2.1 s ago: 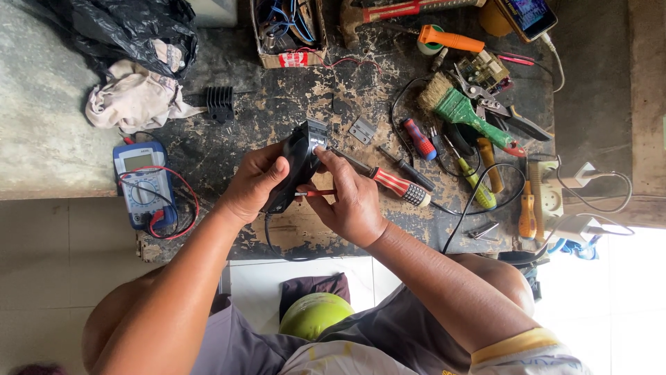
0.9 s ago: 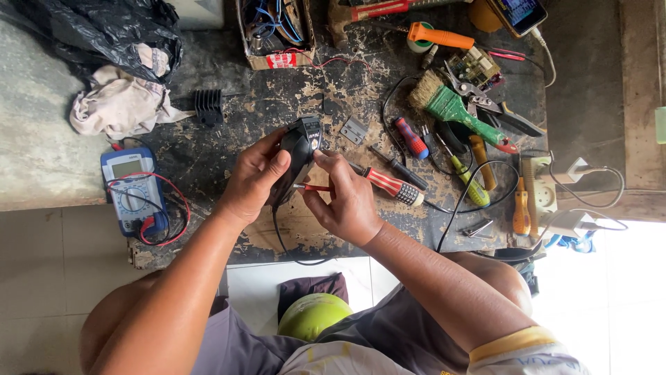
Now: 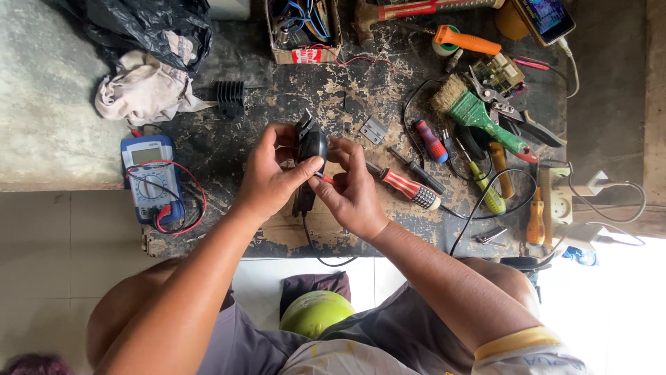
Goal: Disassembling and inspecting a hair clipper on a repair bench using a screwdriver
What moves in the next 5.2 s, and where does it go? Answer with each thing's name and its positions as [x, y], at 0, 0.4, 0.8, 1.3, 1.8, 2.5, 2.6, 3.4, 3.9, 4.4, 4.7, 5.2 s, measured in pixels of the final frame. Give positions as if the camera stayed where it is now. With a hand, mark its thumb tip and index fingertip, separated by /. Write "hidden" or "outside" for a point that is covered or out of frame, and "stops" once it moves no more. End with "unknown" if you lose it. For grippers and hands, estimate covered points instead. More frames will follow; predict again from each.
black corded hair clipper: [309, 161] [300, 157] [297, 154] [267, 124] [274, 128] [278, 127] [279, 125] [267, 121] [266, 119] [271, 116] [271, 118] [291, 116]
thin red screwdriver shaft: [325, 178] [316, 188] [314, 189] [303, 180] hidden hidden hidden hidden hidden hidden hidden [331, 141]
left hand: [321, 157]/[299, 132] [308, 144]/[287, 124] [302, 136]/[285, 119] [267, 120]/[276, 127] [268, 117]/[294, 128] [272, 117]/[296, 126] [271, 116]/[288, 120] [268, 118]/[270, 119] [269, 118]/[268, 119] [280, 112]/[278, 114] [281, 115]/[283, 116] [298, 120]/[300, 112]
right hand: [313, 178]/[331, 142] [296, 195]/[305, 164] [297, 192]/[297, 182] [313, 185]/[306, 181] [316, 180]/[308, 178] [317, 179]/[311, 170] [318, 176]/[312, 168] [320, 170]/[318, 168] [321, 169]/[315, 172] [325, 164]/[326, 159] [330, 161]/[324, 163] [340, 149]/[329, 158]

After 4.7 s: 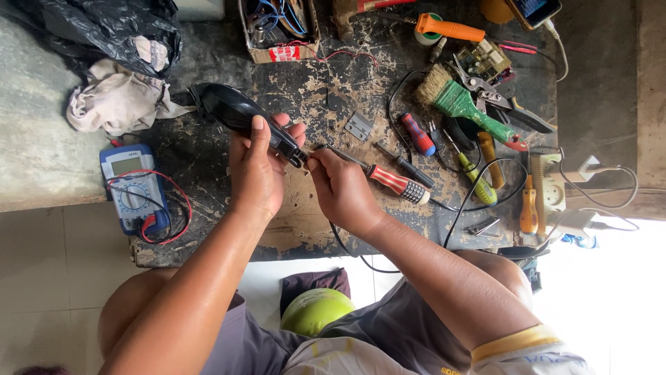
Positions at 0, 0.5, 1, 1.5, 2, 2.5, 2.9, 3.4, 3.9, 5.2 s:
black corded hair clipper: [248, 121] [267, 118] [268, 122] [255, 121] [268, 130] [271, 133] [273, 133] [274, 148] [268, 152] [264, 161]
thin red screwdriver shaft: hidden [311, 142] [310, 150] [303, 165] [304, 173] [304, 177] [302, 180] [306, 172] [300, 171] [296, 178]
left hand: [256, 117]/[261, 118] [274, 122]/[277, 113] [274, 135]/[278, 118] [241, 116]/[273, 108] [243, 118]/[292, 106] [244, 121]/[295, 111] [268, 124]/[285, 122] [283, 150]/[281, 123] [272, 143]/[276, 137] [265, 146]/[273, 150]
right hand: [312, 161]/[307, 163] [320, 148]/[311, 159] [318, 159]/[310, 161] [306, 176]/[304, 173] [284, 180]/[289, 186] [282, 189]/[286, 192] [285, 197]/[286, 192] [304, 178]/[300, 181] [299, 177]/[297, 176] [295, 185]/[295, 184]

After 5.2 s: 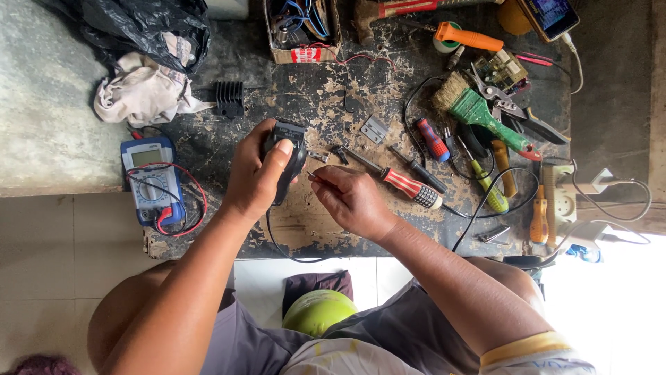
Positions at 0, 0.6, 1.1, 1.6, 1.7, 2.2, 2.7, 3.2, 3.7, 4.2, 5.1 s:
black corded hair clipper: [285, 158] [298, 156] [310, 154] [311, 158] stops
thin red screwdriver shaft: [314, 177] [337, 158] [351, 153] [349, 145] [346, 144] [347, 147] [338, 151] [339, 152] [340, 155] [338, 159] [332, 172]
left hand: [288, 143]/[294, 148] [300, 155]/[302, 135] [319, 171]/[307, 131] [321, 174]/[311, 136] [321, 175]/[312, 138] [325, 174]/[315, 136] [319, 177]/[305, 137] [322, 178]/[311, 139] [322, 176]/[312, 142] [321, 178]/[311, 143] [318, 177]/[313, 149]
right hand: [313, 184]/[312, 183] [330, 163]/[327, 156] [330, 154]/[333, 148] [329, 150]/[332, 149] [335, 147]/[335, 150] [339, 152]/[338, 151] [331, 155]/[333, 151] [339, 159]/[338, 152] [337, 160]/[338, 155] [336, 163]/[337, 159] [330, 176]/[332, 167]

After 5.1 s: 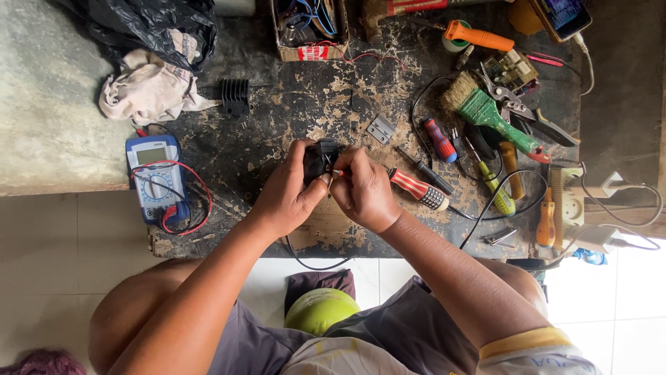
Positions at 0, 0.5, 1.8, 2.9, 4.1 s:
black corded hair clipper: [319, 161] [317, 158] [321, 160] [299, 148] [292, 144]
thin red screwdriver shaft: [338, 173] [342, 161] [334, 175] [325, 155] [344, 144]
left hand: [325, 177]/[320, 149] [323, 175]/[316, 143] [326, 175]/[321, 150] [309, 162]/[294, 127] [301, 155]/[287, 130]
right hand: [337, 176]/[339, 167] [333, 164]/[336, 155] [335, 169]/[334, 168] [333, 163]/[327, 152] [344, 174]/[340, 146]

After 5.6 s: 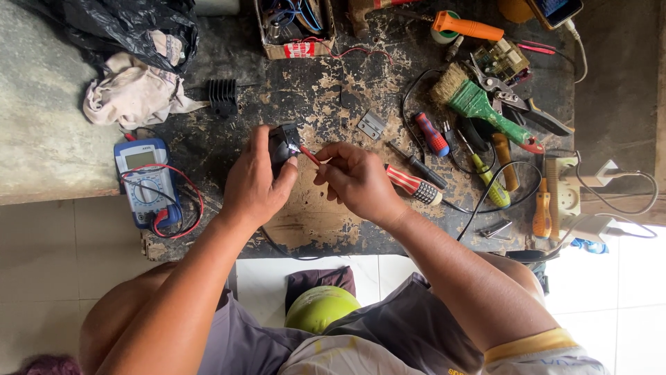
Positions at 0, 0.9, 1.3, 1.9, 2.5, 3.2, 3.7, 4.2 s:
black corded hair clipper: [283, 148] [291, 156] [294, 159] [296, 160] [286, 157] [301, 177] [272, 158] [284, 161]
thin red screwdriver shaft: [309, 155] [311, 158] [312, 161] [313, 158] [317, 157] [330, 154] [301, 151] [315, 148]
left hand: [290, 158]/[278, 132] [297, 170]/[279, 142] [300, 176]/[284, 145] [303, 177]/[284, 148] [294, 160]/[284, 142] [313, 171]/[318, 154] [278, 150]/[288, 127] [290, 154]/[299, 129]
right hand: [324, 170]/[316, 162] [317, 169]/[320, 169] [312, 169]/[318, 181] [313, 170]/[320, 168] [323, 169]/[318, 154] [326, 166]/[329, 152] [376, 177]/[383, 161] [376, 174]/[376, 159]

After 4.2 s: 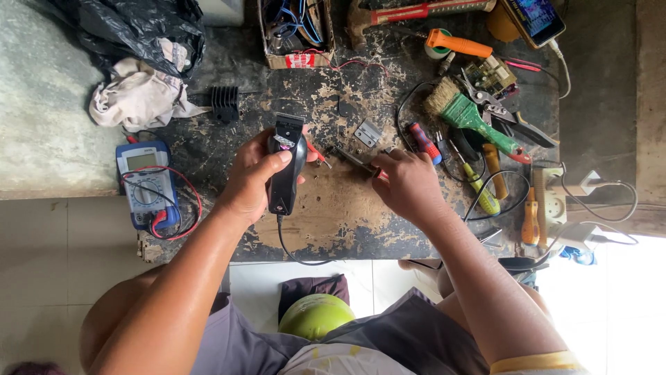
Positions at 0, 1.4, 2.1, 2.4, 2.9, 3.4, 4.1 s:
black corded hair clipper: [286, 164] [276, 165] [279, 167] [273, 165] [274, 169] [276, 159] [254, 144]
thin red screwdriver shaft: [316, 152] [311, 146] [310, 145] [300, 144] [299, 147] [301, 155] [292, 149]
red and blue screwdriver handle: [425, 143] [385, 160] [341, 165] [334, 167] [325, 161] [323, 160] [333, 174]
left hand: [292, 157]/[301, 134] [275, 156]/[294, 122] [285, 163]/[296, 131] [276, 160]/[284, 128] [281, 165]/[285, 129] [289, 167]/[281, 134] [269, 154]/[254, 123]
right hand: [373, 180]/[373, 166] [382, 174]/[372, 158] [351, 176]/[338, 155] [338, 175]/[325, 151] [314, 160]/[311, 144] [306, 168]/[306, 149] [319, 176]/[318, 163]

